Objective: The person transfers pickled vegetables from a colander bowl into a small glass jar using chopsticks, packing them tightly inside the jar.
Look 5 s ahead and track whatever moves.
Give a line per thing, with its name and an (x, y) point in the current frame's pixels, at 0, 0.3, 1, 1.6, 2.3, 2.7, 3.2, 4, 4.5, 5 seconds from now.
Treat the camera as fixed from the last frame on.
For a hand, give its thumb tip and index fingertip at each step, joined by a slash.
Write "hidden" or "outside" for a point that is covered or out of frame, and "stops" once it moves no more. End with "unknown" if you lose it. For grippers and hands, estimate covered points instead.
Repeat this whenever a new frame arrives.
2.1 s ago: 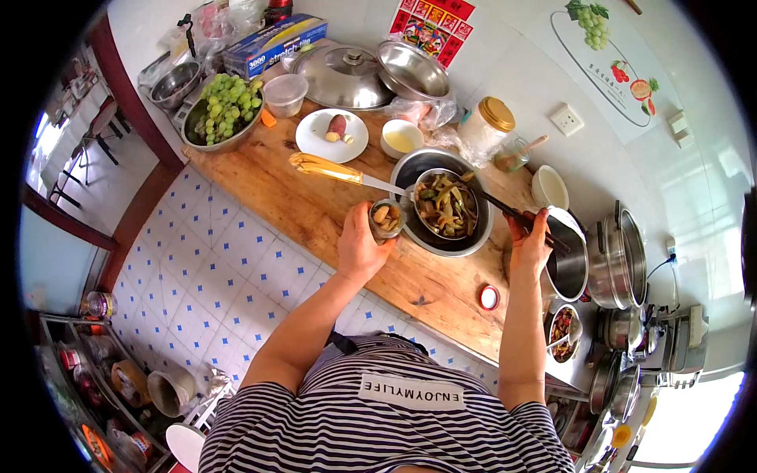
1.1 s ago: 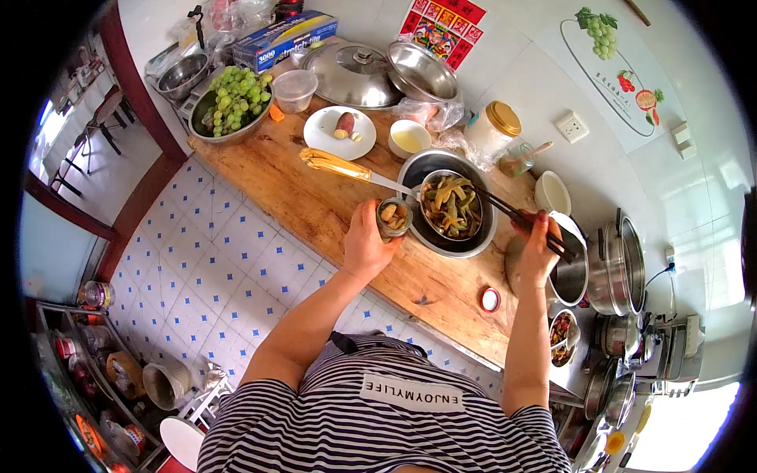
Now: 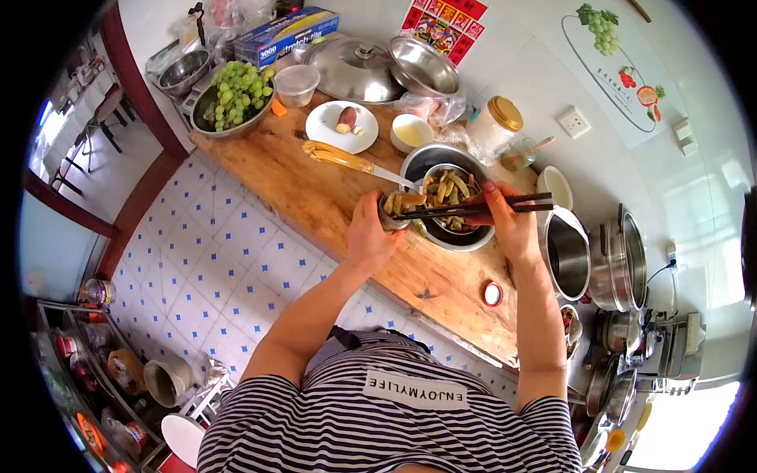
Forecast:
small glass jar: (394, 212) (405, 219) (479, 191) (487, 192) (488, 210) (509, 276) (485, 283) stops
pair of dark chopsticks: (475, 208) (496, 202) (576, 240) (593, 228) (563, 271) (575, 330) (514, 336) (517, 342) (512, 343) (529, 331)
clump of pickled vegetable strips: (405, 202) (419, 214) (523, 189) (492, 181) (521, 202) (534, 268) (493, 277) (496, 277) (515, 292) hidden
left hand: (403, 228)/(381, 194) (410, 234)/(393, 197) (479, 216)/(475, 168) (488, 215)/(485, 170) (489, 233)/(489, 188) (507, 294)/(513, 252) (482, 297)/(491, 267) stops
right hand: (491, 181)/(478, 194) (494, 178)/(488, 190) (567, 231)/(567, 229) (603, 223)/(593, 216) (562, 274)/(567, 269) (583, 337)/(582, 329) (502, 348)/(516, 342) (509, 348)/(518, 346) (500, 348)/(507, 344) (544, 332)/(532, 326)

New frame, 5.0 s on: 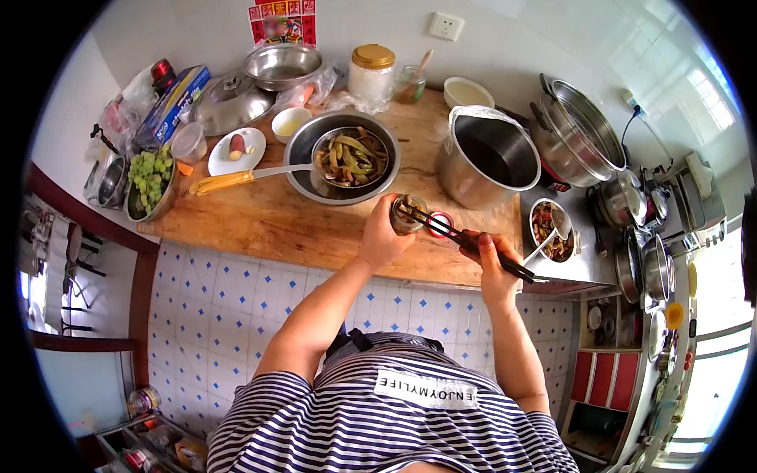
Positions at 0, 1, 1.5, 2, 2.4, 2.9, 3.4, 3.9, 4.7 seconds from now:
right hand: (484, 236)/(471, 236) (470, 237)/(465, 240) (480, 240)/(468, 240) (490, 243)/(476, 242) (463, 242)/(457, 244) (469, 239)/(460, 240) (482, 247)/(470, 244) (474, 245)/(468, 238) (454, 241)/(456, 236)

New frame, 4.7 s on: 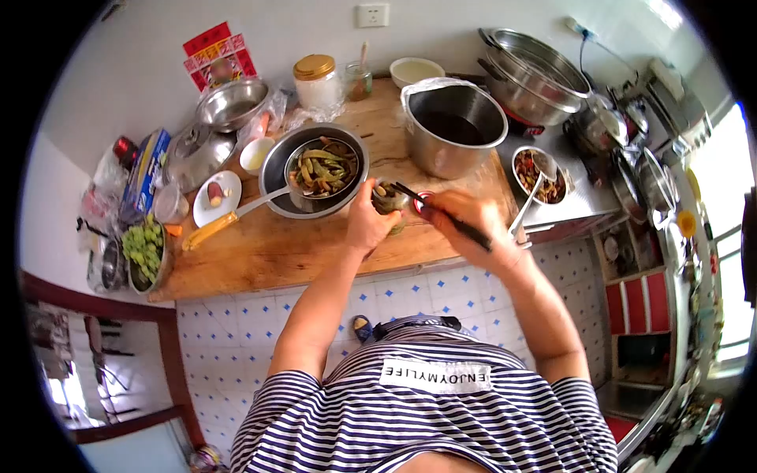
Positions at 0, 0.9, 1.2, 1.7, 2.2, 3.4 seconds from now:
pair of dark chopsticks: (442, 216) (465, 216) (432, 233) (433, 228) (438, 222) (425, 230)
right hand: (434, 215)/(434, 210) (462, 217)/(461, 208) (424, 239)/(427, 228) (426, 229)/(425, 220) (433, 222)/(432, 213) (421, 237)/(419, 229)

